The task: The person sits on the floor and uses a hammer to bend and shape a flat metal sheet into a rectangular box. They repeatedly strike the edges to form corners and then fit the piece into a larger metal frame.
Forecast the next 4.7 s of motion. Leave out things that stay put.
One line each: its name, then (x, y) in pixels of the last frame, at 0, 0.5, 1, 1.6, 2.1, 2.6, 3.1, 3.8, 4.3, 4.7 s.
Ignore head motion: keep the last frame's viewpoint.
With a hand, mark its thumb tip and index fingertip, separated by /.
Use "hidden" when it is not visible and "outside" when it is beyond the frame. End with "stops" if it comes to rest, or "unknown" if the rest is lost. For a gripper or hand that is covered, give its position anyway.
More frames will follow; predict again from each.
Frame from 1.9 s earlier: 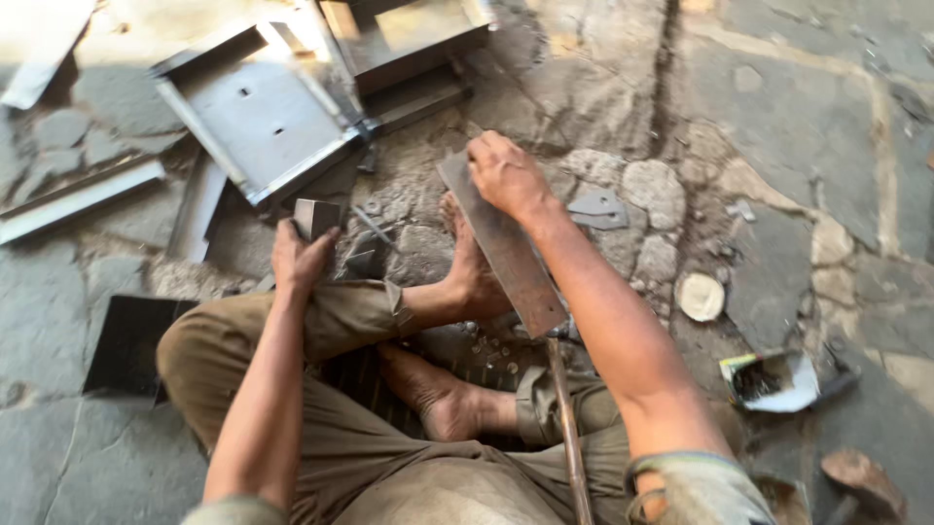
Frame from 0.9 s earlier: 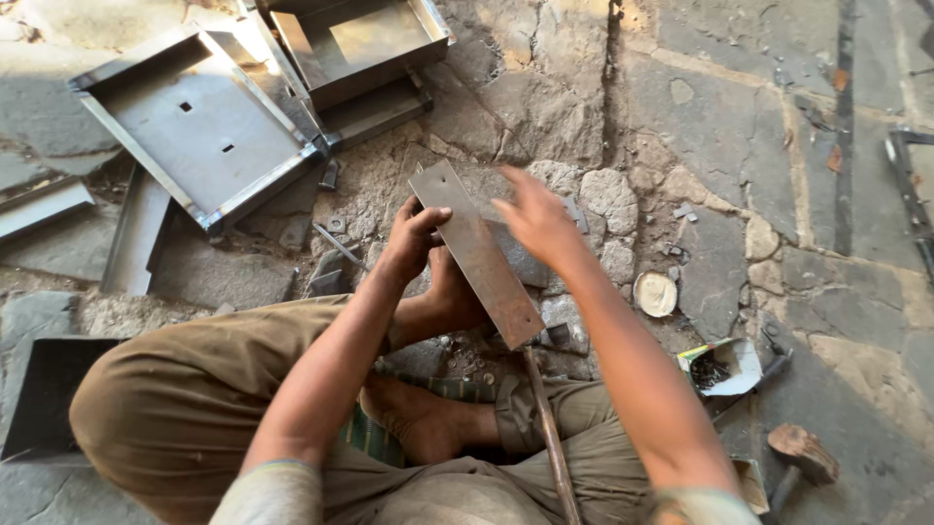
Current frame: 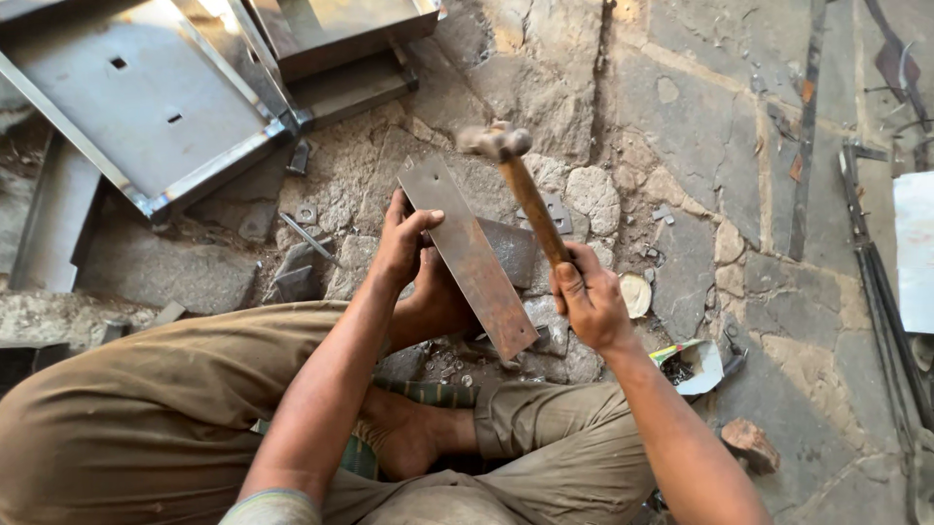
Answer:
rusty sheet-metal box: (468, 258) (468, 264) (467, 258) (470, 251) (475, 260) (475, 256) (477, 267) (468, 246) (427, 231) (493, 158)
wooden-handled ball-peen hammer: (536, 211) (493, 194) (669, 216) (665, 139) (502, 191) (722, 199) (511, 196) (539, 291) (596, 425) (596, 425)
rectangular steel block: hidden hidden hidden hidden hidden hidden hidden (401, 232) (157, 243) (154, 295)
left hand: (433, 215)/(425, 185) (436, 214)/(427, 181) (434, 216)/(427, 189) (438, 215)/(430, 187) (438, 213)/(429, 181) (443, 217)/(433, 188) (445, 217)/(433, 187) (394, 192)/(402, 196) (191, 245)/(121, 236) (368, 183)/(403, 200)
right hand: (557, 266)/(547, 253) (531, 254)/(534, 270) (620, 286)/(595, 257) (639, 243)/(603, 237) (544, 257)/(552, 268) (657, 265)/(619, 252) (562, 263)/(562, 275) (538, 295)/(532, 310) (418, 242)/(463, 208) (491, 243)/(544, 207)

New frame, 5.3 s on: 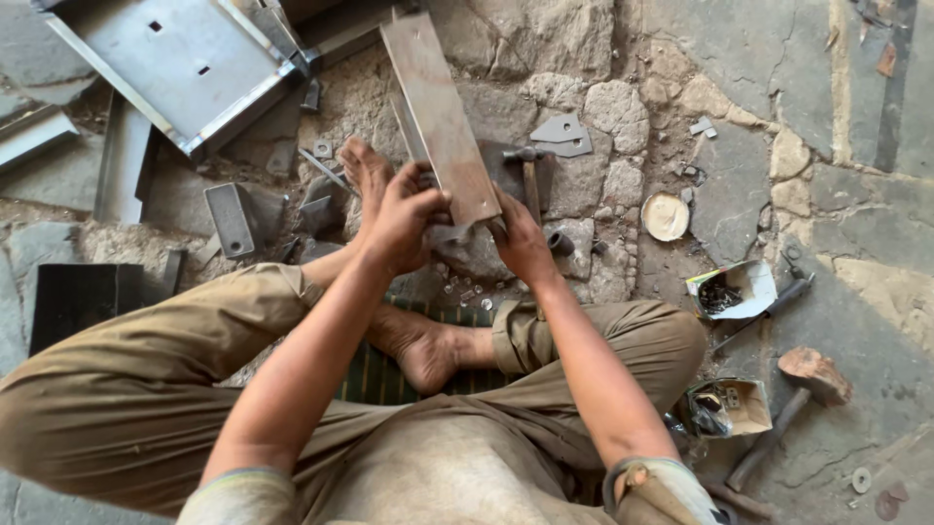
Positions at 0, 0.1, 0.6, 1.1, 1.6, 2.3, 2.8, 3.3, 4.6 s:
rusty sheet-metal box: (439, 120) (441, 120) (436, 110) (468, 160) stops
left hand: (449, 183)/(445, 158) (448, 189)/(444, 165) (452, 173)/(446, 152) (79, 304)/(71, 298) (127, 378)/(114, 383) outside outside (121, 336)/(102, 325) (495, 253)/(494, 243)
right hand: (493, 224)/(501, 185) (494, 232)/(501, 194) (528, 258)/(538, 226) (553, 275)/(557, 254) (536, 264)/(537, 248) (466, 238)/(464, 226) (473, 226)/(463, 215) (670, 321)/(665, 294) (663, 348)/(683, 318)

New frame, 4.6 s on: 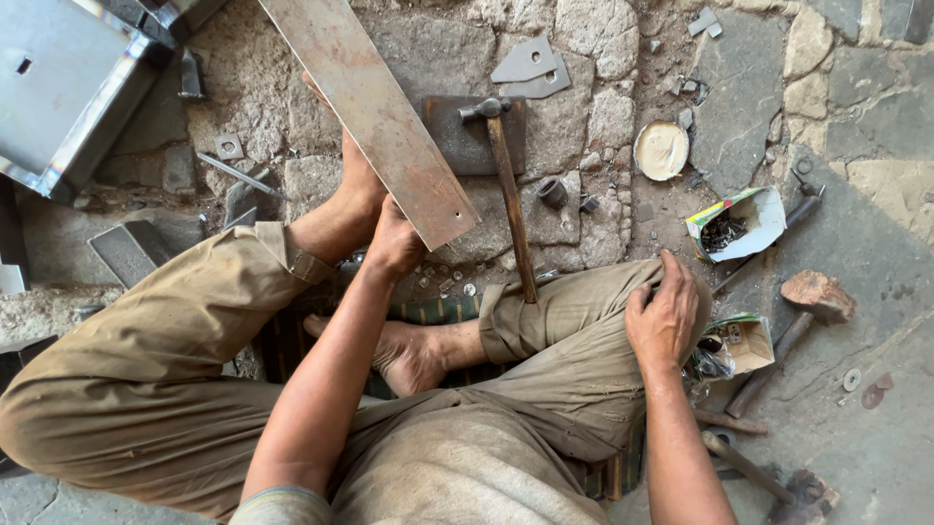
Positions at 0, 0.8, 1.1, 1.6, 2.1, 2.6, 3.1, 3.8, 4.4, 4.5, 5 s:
rusty sheet-metal box: (371, 114) (371, 114) (371, 114) (371, 114) (371, 114) (371, 114) (371, 114) (389, 103) (364, 92) (356, 95) (371, 88)
rectangular steel block: (127, 251) (127, 251) (127, 251) (127, 251) (127, 251) (127, 251) (127, 251) (127, 223) (248, 192) (337, 193) (373, 201)
left hand: (447, 211)/(445, 194) (365, 256)/(366, 244) (372, 251)/(370, 244) (446, 218)/(438, 189) (451, 223)/(445, 198) (451, 223)/(445, 199) (434, 233)/(437, 189) (167, 204)/(86, 224) (193, 172)/(215, 150) (274, 146)/(300, 129) (343, 118)/(397, 98)
right hand: (646, 285)/(669, 251) (641, 280)/(667, 245) (642, 280)/(667, 247) (644, 285)/(676, 249) (642, 284)/(667, 250) (642, 284)/(663, 252) (563, 247)/(566, 230) (465, 204)/(472, 195) (452, 204)/(455, 188) (451, 204)/(455, 187) (458, 198)/(460, 181)

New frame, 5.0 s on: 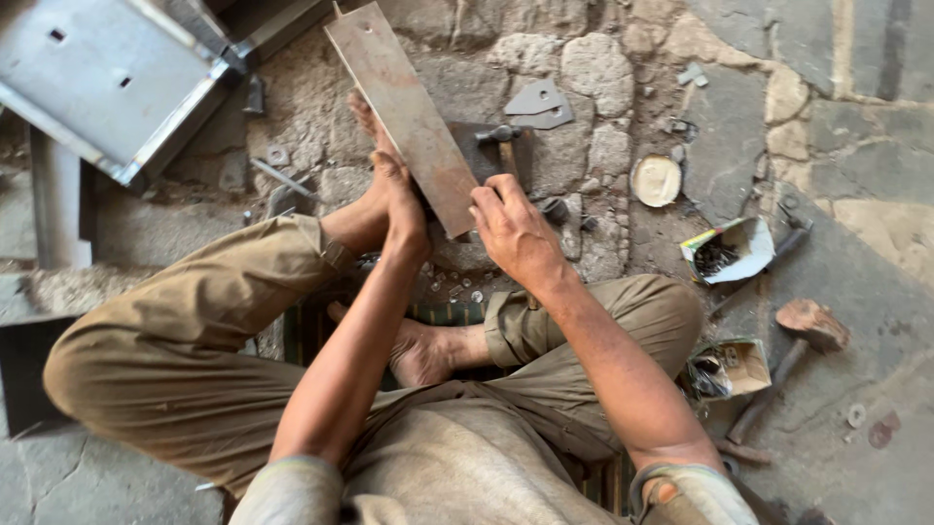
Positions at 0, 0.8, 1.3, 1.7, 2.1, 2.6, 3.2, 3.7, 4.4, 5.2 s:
rusty sheet-metal box: (404, 120) (402, 113) (416, 96) (423, 101) (410, 109) (407, 102) (393, 127) stops
wooden-handled ball-peen hammer: (508, 160) (508, 160) (554, 209) (583, 260) (524, 269) (560, 267) (520, 312) (489, 311) (507, 311) (510, 308)
rectangular steel block: (399, 218) (449, 230) (453, 219) (454, 221) (449, 226) (444, 222) (419, 198) (381, 265) (394, 286) (394, 286)
left hand: (379, 154)/(424, 144) (453, 163)/(446, 152) (463, 146)/(441, 134) (465, 146)/(444, 139) (459, 148)/(443, 134) (458, 151)/(438, 141) (383, 159)/(403, 162) (408, 278)/(375, 256) (427, 225)/(428, 229) (408, 197)/(404, 184)
right hand: (471, 211)/(473, 196) (488, 206)/(495, 187) (545, 257)/(554, 238) (574, 331)/(601, 282) (568, 335)/(569, 299) (578, 328)/(564, 336) (525, 307)/(540, 293) (484, 296)/(488, 276) (517, 297)/(531, 274) (517, 297)/(528, 277)

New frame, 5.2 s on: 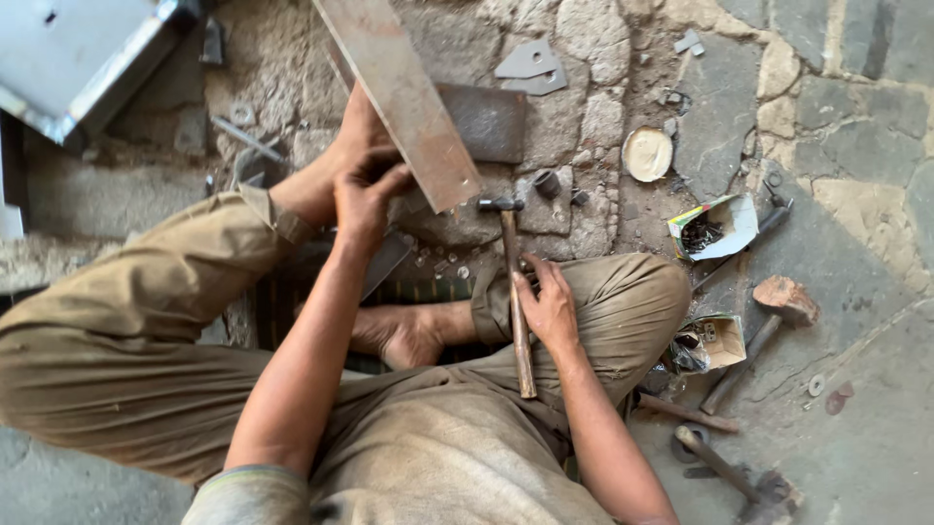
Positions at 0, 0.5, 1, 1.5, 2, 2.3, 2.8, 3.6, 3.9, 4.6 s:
wooden-handled ball-peen hammer: (515, 292) (513, 297) (513, 294) (520, 299) (519, 295) (521, 297) (521, 301) (523, 302) (528, 302) (532, 318)
left hand: (408, 171)/(403, 157) (414, 191)/(410, 190) (417, 178)/(414, 168) (432, 178)/(440, 168) (445, 188)/(448, 174) (419, 201)/(425, 189) (445, 198)/(440, 186) (463, 201)/(461, 184) (456, 204)/(456, 181) (409, 258)/(370, 220)
right hand: (518, 277)/(528, 257) (516, 276)/(527, 256) (511, 274)/(523, 253) (516, 276)/(528, 253) (516, 273)/(530, 249) (516, 274)/(529, 251) (518, 279)/(531, 253) (518, 279)/(533, 252) (520, 273)/(533, 245) (470, 195)/(474, 186)

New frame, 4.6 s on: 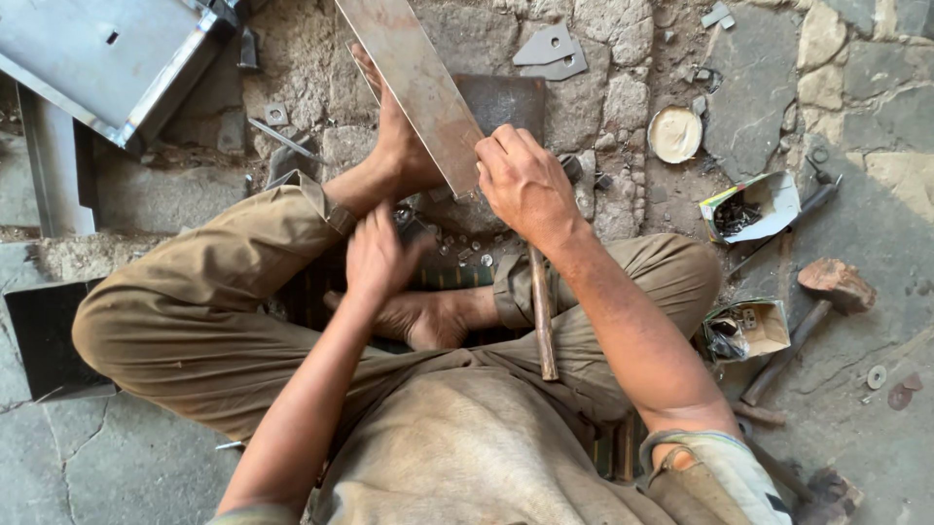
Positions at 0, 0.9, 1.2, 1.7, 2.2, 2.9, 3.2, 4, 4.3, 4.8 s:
rusty sheet-metal box: (413, 80) (419, 64) (408, 50) (421, 36) (425, 33) (428, 30) (433, 29) (422, 34) (426, 28) (416, 50)
wooden-handled ball-peen hammer: (541, 292) (541, 292) (541, 292) (538, 269) (618, 230) (894, 320) (859, 227) (518, 234) (566, 253) (558, 338)
rectangular steel block: (407, 226) (459, 187) (462, 184) (470, 172) (478, 172) (479, 170) (485, 167) (485, 172) (487, 172) (400, 146)
left hand: (430, 237)/(393, 200) (395, 110)/(434, 106) (459, 116)/(455, 115) (469, 97)/(455, 92) (475, 97)/(457, 87) (476, 95)/(463, 87) (477, 94)/(458, 86) (478, 90)/(468, 80) (483, 92)/(468, 80) (387, 104)/(403, 102)
right hand: (482, 166)/(485, 157) (489, 164)/(489, 151) (489, 162)/(485, 143) (526, 251)/(541, 234) (597, 303)/(640, 263) (635, 318)/(631, 293) (669, 316)/(667, 317) (664, 355)/(639, 339) (625, 321)/(626, 290) (540, 249)/(581, 201)

